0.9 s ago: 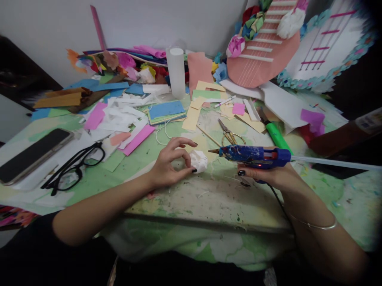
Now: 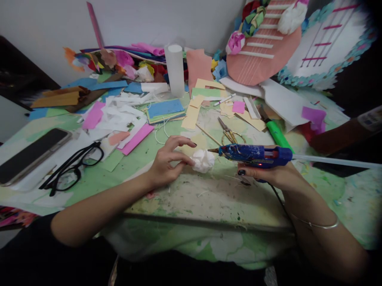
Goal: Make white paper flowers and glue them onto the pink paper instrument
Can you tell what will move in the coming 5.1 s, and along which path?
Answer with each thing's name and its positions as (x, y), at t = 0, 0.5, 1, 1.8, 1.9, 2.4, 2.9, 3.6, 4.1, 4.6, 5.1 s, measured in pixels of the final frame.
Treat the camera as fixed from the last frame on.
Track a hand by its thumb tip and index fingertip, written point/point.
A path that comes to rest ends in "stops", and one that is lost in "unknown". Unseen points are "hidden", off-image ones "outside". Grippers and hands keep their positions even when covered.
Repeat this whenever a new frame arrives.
white crumpled paper flower: (203, 160) (199, 156) (200, 157) (204, 157) (204, 155) (204, 158) (204, 154) (189, 141) (191, 140) (192, 134) (185, 129)
blue hot glue gun: (257, 156) (257, 155) (257, 155) (254, 155) (254, 152) (256, 135) (273, 142) (284, 155) stops
left hand: (189, 159)/(194, 166) (189, 159)/(183, 150) (197, 163)/(189, 155) (200, 167)/(197, 154) (200, 167)/(198, 148) (209, 173)/(211, 140) (208, 162)/(212, 140) (205, 152)/(190, 115) (205, 159)/(192, 112) (193, 141)/(192, 119) (180, 135)/(186, 120)
right hand: (238, 174)/(240, 167) (238, 174)/(240, 167) (238, 173)/(240, 168) (237, 167)/(239, 157) (238, 162)/(242, 156) (245, 144)/(260, 138) (265, 152)/(276, 148) (231, 127)/(230, 123) (207, 118)/(189, 125) (201, 127)/(198, 121) (188, 137)/(190, 121)

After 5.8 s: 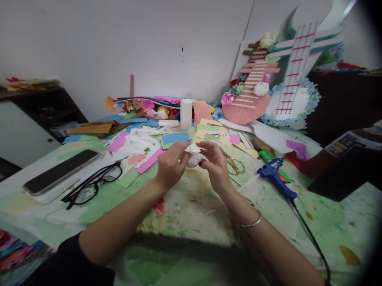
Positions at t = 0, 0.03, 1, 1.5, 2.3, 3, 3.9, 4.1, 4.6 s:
white crumpled paper flower: (193, 155) (193, 155) (196, 152) (196, 150) (197, 152) (199, 159) (202, 167) (202, 167) (205, 172)
blue hot glue gun: (275, 176) (275, 176) (275, 176) (275, 176) (275, 176) (270, 172) (310, 175) outside (262, 220)
left hand: (185, 150)/(191, 145) (185, 150)/(191, 145) (188, 151)/(196, 140) (190, 153)/(201, 144) (193, 157)/(201, 154) (194, 159)/(202, 153) (197, 167)/(204, 164) (199, 168)/(204, 164) (203, 177)/(202, 174)
right hand: (202, 164)/(202, 146) (202, 163)/(200, 146) (200, 157)/(197, 140) (204, 151)/(200, 141) (207, 149)/(198, 144) (256, 170)/(261, 166) (296, 192)/(309, 181) (330, 207)/(322, 200) (242, 224)/(234, 229)

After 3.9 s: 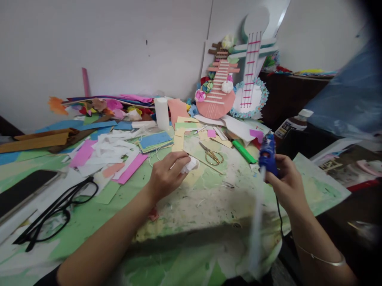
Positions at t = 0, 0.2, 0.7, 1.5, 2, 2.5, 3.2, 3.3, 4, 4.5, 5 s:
white crumpled paper flower: (189, 164) (190, 165) (193, 169) (193, 170) (193, 170) (194, 170) (193, 167) (192, 167) (196, 172) (192, 166) (191, 165)
blue hot glue gun: (268, 155) (309, 165) (243, 196) (241, 194) (240, 193) (241, 194) (239, 195) (240, 195) (241, 193) (250, 212) (298, 194)
left hand: (184, 165)/(191, 162) (186, 166)/(191, 162) (192, 174)/(191, 172) (192, 175)/(191, 172) (193, 174)/(191, 172) (193, 174)/(191, 171) (191, 172)/(190, 170) (192, 173)/(190, 171) (193, 176)/(192, 175) (190, 169)/(190, 167) (188, 167)/(189, 166)
right hand: (261, 169)/(268, 160) (281, 176)/(276, 172) (229, 204)/(224, 210) (227, 204)/(228, 215) (227, 203)/(229, 217) (228, 203)/(230, 218) (227, 206)/(226, 213) (226, 205)/(227, 213) (227, 202)/(228, 214) (231, 218)/(231, 209) unknown

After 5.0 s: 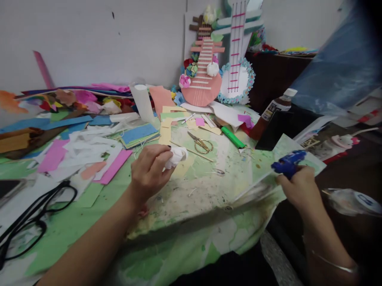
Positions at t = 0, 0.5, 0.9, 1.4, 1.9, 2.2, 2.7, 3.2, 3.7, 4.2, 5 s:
white crumpled paper flower: (176, 156) (177, 157) (179, 159) (178, 156) (178, 159) (178, 159) (180, 160) (181, 161) (182, 163) (183, 163) (177, 158)
blue hot glue gun: (281, 173) (304, 161) stops
left hand: (174, 158)/(174, 157) (175, 159)/(174, 157) (174, 159)/(178, 155) (173, 158)/(177, 153) (176, 160)/(180, 157) (176, 160)/(182, 158) (177, 164)/(183, 163) (178, 166)/(185, 164) (180, 166)/(185, 167) (179, 169)/(184, 168) (176, 159)/(176, 155)

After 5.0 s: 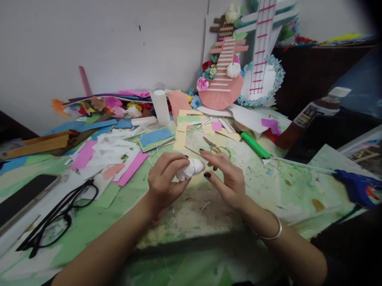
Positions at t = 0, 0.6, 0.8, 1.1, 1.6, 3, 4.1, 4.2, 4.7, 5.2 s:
white crumpled paper flower: (191, 168) (194, 170) (197, 169) (190, 164) (191, 165) (193, 168) (181, 165) (183, 164) (179, 154) (214, 156)
pink paper lute with flowers: (223, 75) (223, 75) (223, 75) (223, 75) (223, 75) (223, 75) (221, 76) (221, 76) (224, 56) (170, 106)
left hand: (190, 169)/(190, 166) (191, 170)/(198, 159) (190, 168)/(199, 159) (185, 162)/(191, 155) (187, 164)/(190, 157) (194, 158)/(194, 153) (189, 164)/(183, 161) (190, 163)/(186, 160) (187, 156)/(180, 146) (221, 160)/(209, 144)
right hand: (207, 173)/(200, 155) (207, 170)/(201, 156) (215, 155)/(212, 153) (206, 158)/(205, 154) (195, 177)/(189, 155) (195, 176)/(187, 155) (236, 83)/(239, 84) (237, 83)/(240, 84) (254, 83)/(251, 87) (216, 153)/(212, 155)

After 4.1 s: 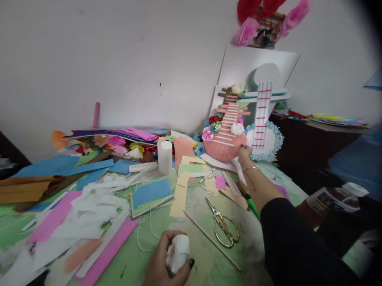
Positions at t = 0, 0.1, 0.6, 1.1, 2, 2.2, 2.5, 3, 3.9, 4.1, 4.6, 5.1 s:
white crumpled paper flower: (178, 253) (181, 254) (181, 265) outside (230, 273) (225, 275) outside (229, 277) (233, 273) (231, 268) (227, 267) (225, 265)
pink paper lute with flowers: (226, 133) (227, 133) (234, 132) (179, 195) (172, 195) (172, 196) (174, 193) (174, 196) (177, 197) (179, 197) (182, 206) (181, 206)
left hand: (189, 256)/(181, 241) (190, 257)/(185, 243) (191, 268)/(184, 251) outside/(226, 273) (235, 273)/outside (236, 274)/outside outside (232, 283)/outside (233, 278)/outside (230, 275)/outside (220, 277)/(214, 283) (218, 272)/(214, 277)
right hand: (240, 141)/(243, 141) (242, 141)/(244, 142) (265, 162)/(261, 161) (232, 274)/(223, 264) (222, 260)/(219, 241) (223, 263)/(219, 246) (221, 258)/(219, 239) (227, 267)/(221, 258) (226, 260)/(219, 257) (227, 260)/(219, 252) (232, 276)/(225, 268) (232, 278)/(224, 264)

